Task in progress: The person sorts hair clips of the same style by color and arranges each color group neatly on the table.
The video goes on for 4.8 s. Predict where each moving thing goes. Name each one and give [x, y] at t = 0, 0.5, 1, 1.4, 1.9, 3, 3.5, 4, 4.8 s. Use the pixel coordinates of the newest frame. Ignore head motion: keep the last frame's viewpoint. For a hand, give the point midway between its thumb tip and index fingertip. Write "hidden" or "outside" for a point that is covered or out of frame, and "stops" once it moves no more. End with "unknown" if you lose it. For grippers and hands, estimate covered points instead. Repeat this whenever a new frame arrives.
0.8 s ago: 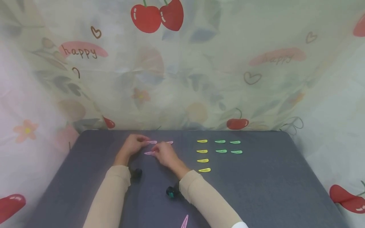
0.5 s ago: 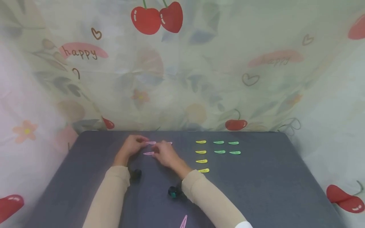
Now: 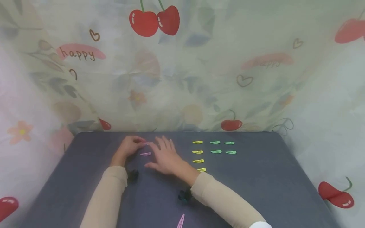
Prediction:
pink snap hair clip: [181, 222] [181, 222] [181, 222] [181, 222] [179, 226] [179, 205] [171, 179] [163, 159] [163, 153]
right hand: [149, 152] [153, 169] [170, 192] [176, 209] [179, 220] [178, 200] [172, 175] [165, 157] [165, 151]

